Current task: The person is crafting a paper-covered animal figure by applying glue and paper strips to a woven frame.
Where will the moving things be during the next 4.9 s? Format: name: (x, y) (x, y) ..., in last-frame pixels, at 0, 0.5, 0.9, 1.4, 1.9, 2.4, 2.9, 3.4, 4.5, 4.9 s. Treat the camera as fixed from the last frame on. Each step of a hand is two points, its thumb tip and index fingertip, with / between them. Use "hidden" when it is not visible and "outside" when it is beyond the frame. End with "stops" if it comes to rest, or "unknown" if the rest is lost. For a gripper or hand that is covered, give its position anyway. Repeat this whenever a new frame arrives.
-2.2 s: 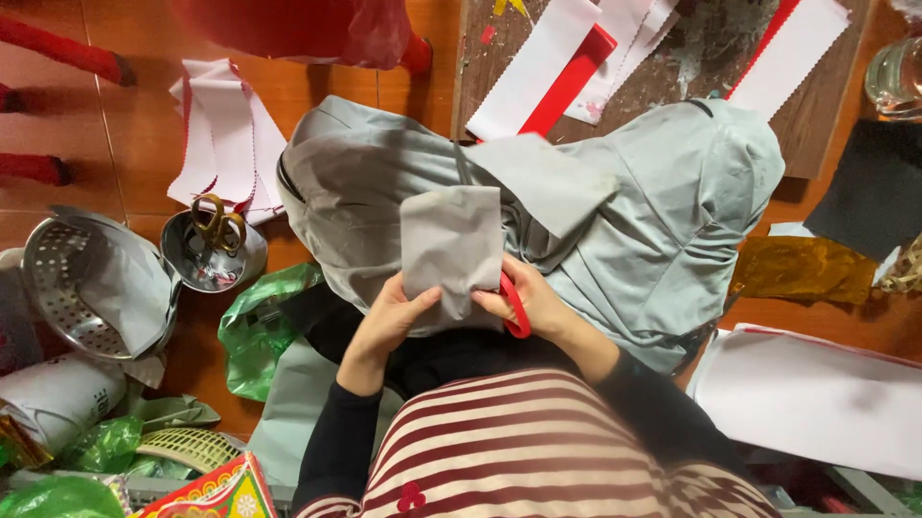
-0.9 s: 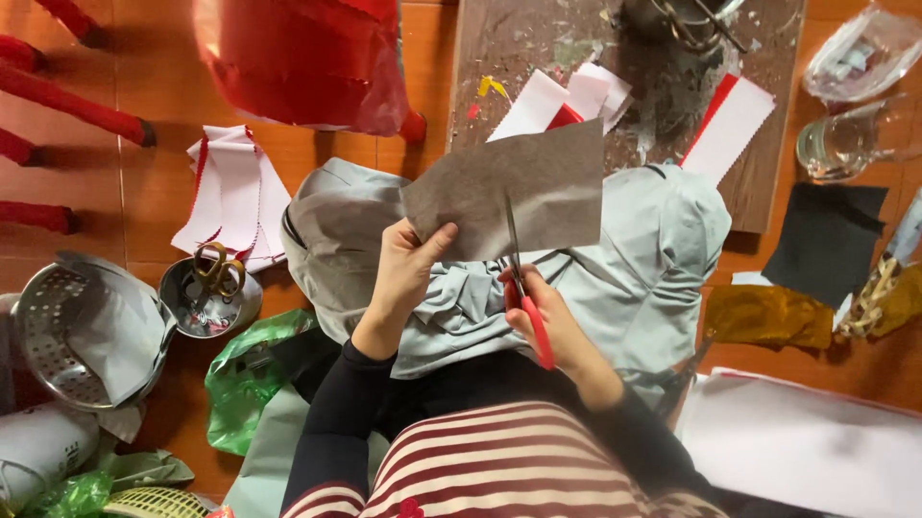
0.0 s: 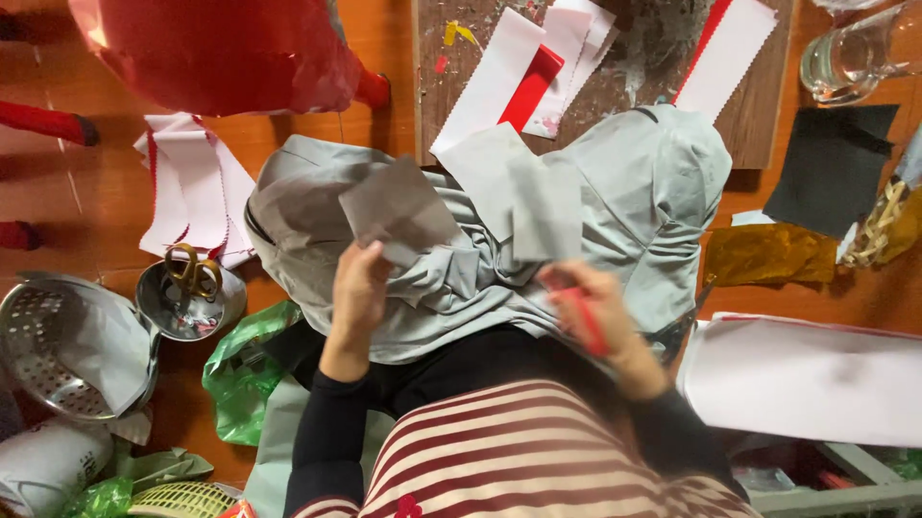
red-handled scissors: (573, 305) (718, 232) (710, 223) stops
grey paper piece: (399, 210) (468, 133) (487, 123) (474, 120) (475, 120) (470, 99) (473, 108) (481, 99) (459, 99) (467, 128)
small grey paper piece: (546, 210) (486, 27) stops
glue brush: hidden outside outside outside outside (579, 76) (495, 118) (492, 126) (544, 156) (532, 132)
left hand: (381, 248)/(393, 237) (423, 157)/(458, 129) (459, 155)/(489, 118) (448, 102)/(462, 87) (441, 103)/(457, 89) (449, 132)/(449, 76) (453, 141)/(451, 71) (449, 139)/(454, 79) (411, 101)/(443, 76) (422, 112)/(455, 93)
right hand: (550, 294)/(544, 276) (708, 249)/(714, 249) (512, 110)/(506, 93) (597, 1)/outside outside (604, 105)/(595, 77) (547, 173)/(531, 148) (551, 174)/(544, 152) (570, 195)/(573, 180) (572, 187)/(569, 162)

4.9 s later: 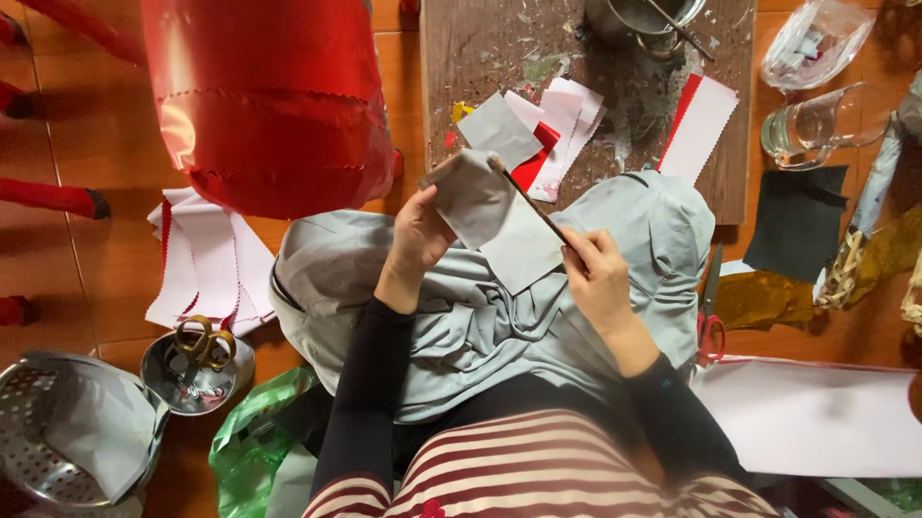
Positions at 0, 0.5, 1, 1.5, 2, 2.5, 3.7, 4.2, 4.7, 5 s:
grey paper piece: (470, 197) (480, 210) (478, 202) (442, 175) outside outside hidden hidden hidden hidden
stained grey paper sheet: (523, 246) (523, 246) (523, 246) (523, 246) (523, 246) (523, 246) (523, 246) (490, 195) (569, 181) (816, 178)
glue brush: (530, 203) (630, 132) (650, 9) stops
left hand: (430, 185)/(458, 168) (439, 195)/(468, 177) (432, 181)/(465, 173) (408, 198)/(435, 179) outside outside unknown
right hand: (567, 249)/(564, 228) (631, 162)/(624, 142) (548, 179)/(522, 104) (464, 142)/(453, 142) outside outside (443, 53)/(429, 37) (492, 246)/(491, 200) (610, 169)/(618, 131) (786, 223)/(815, 179)

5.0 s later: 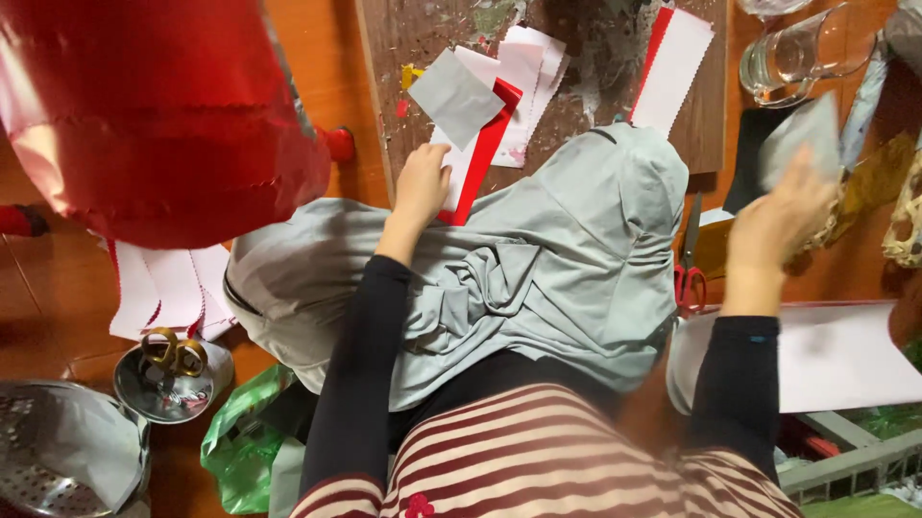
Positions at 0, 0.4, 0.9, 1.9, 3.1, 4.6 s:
small grey paper piece: (454, 98) (458, 88) (465, 100) (402, 145) (411, 107) (418, 163)
stained grey paper sheet: (801, 147) (718, 203) (714, 234) stops
glue brush: outside outside outside outside outside (537, 1)
left hand: (448, 170)/(447, 149) (504, 128)/(491, 95) (465, 131)/(468, 123) (390, 141)/(398, 128) (420, 129)/(433, 89) (410, 168)/(409, 130)
right hand: (771, 199)/(798, 151) (711, 196)/(741, 165) (505, 138)/(511, 122) (455, 216)/(443, 171) (564, 74)/(560, 50) (564, 57)/(548, 52)

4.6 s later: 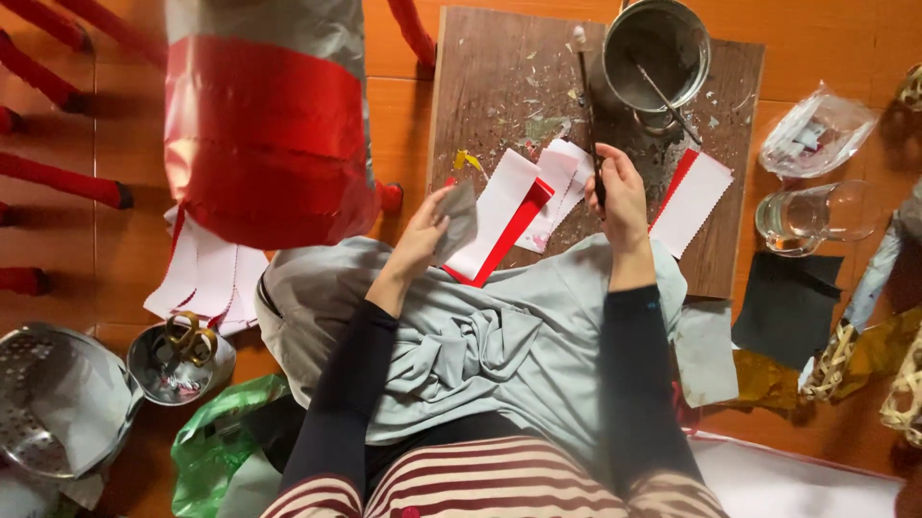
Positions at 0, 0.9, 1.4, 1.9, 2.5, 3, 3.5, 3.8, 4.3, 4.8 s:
small grey paper piece: (457, 219) (476, 210) (478, 202) (473, 200) (490, 206) (496, 237) (581, 215) (585, 223) (420, 71) outside
glue brush: (589, 115) (546, 226) (486, 284) (524, 270) (676, 92) stops
red and grey paper-covered animal figure: (267, 86) (267, 86) (267, 86) (267, 86) (267, 86) (267, 86) (314, 63) (416, 30) (489, 38) (451, 61)
left hand: (449, 221)/(456, 189) (450, 237)/(457, 192) (439, 204)/(465, 196) (431, 202)/(463, 193) (444, 209)/(472, 200) (422, 246)/(448, 241) (332, 157)/(319, 143) (422, 183)/(406, 160) (494, 199)/(478, 186) (426, 116)/(430, 102)
right hand: (604, 162)/(591, 155) (559, 285)/(553, 271) (523, 330)/(520, 314) (554, 326)/(554, 310) (611, 192)/(616, 148) (497, 267)/(485, 263) (576, 258)/(574, 249) (547, 281)/(557, 271) (343, 57)/(357, 48) outside

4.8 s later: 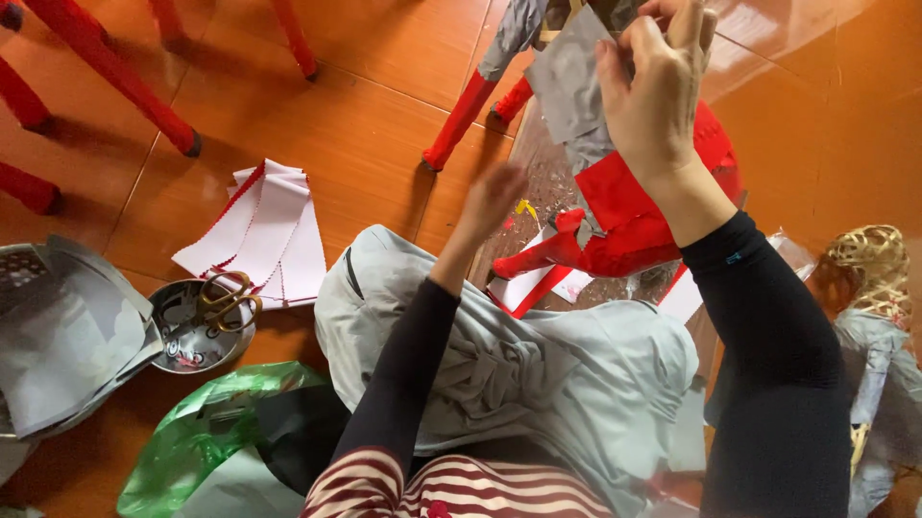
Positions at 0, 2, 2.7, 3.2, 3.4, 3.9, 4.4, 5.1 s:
small grey paper piece: (573, 75) (537, 93) hidden hidden hidden hidden hidden hidden
red and grey paper-covered animal figure: (641, 151) (641, 151) (563, 132) (424, 143) (425, 158) (421, 166) (432, 157) (443, 122)
red paper strip with white back: (521, 281) (521, 281) (521, 281) (521, 281) (521, 281) (521, 281) (521, 281) (532, 263)
left hand: (517, 182)/(520, 172) (495, 116)/(498, 99) (456, 244)/(464, 226) (421, 254)/(427, 237) (391, 276)/(395, 260) (352, 311)/(353, 297) (425, 273)/(421, 263) (492, 275)/(490, 286)

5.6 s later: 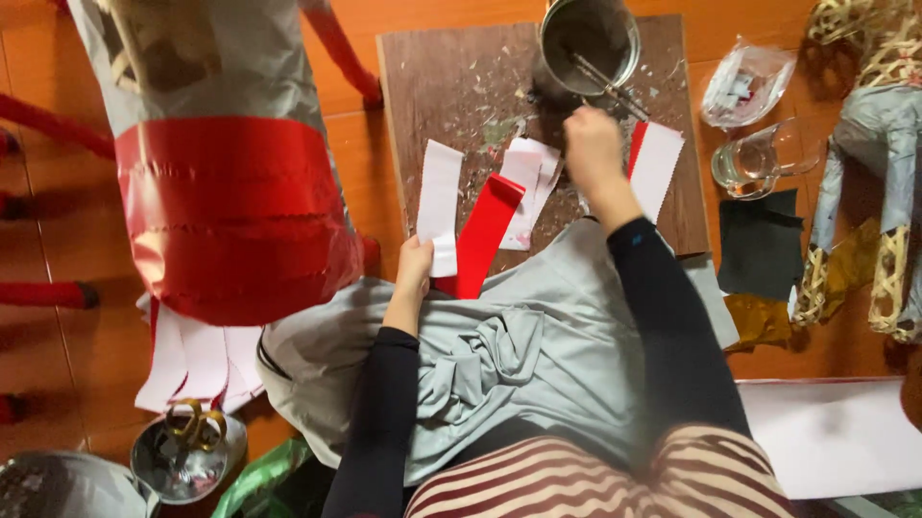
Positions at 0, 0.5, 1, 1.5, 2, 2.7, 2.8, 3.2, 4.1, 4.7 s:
glue brush: (605, 86) (559, 92) (540, 111) (424, 201) (453, 285) (425, 191) (423, 188) (443, 200) (525, 165) (525, 165)
red paper strip with white back: (438, 206) (436, 211) (431, 219) (425, 218) (425, 207) (427, 212) (432, 213) (426, 207) (395, 226) (110, 98)
left hand: (435, 238)/(442, 230) (434, 241)/(439, 237) (429, 241)/(439, 243) (435, 249)/(444, 244) (436, 248)/(441, 244) (436, 250)/(440, 251) (438, 255)/(434, 248) (428, 262)/(439, 250) (412, 250)/(413, 240) outside
right hand: (567, 136)/(568, 135) (573, 137)/(577, 128) (554, 144)/(538, 152) (472, 229)/(455, 210) (508, 315)/(493, 298) (458, 222)/(452, 207) (454, 215)/(447, 209) (477, 230)/(465, 215) (461, 228)/(444, 179) (313, 65)/(292, 63)

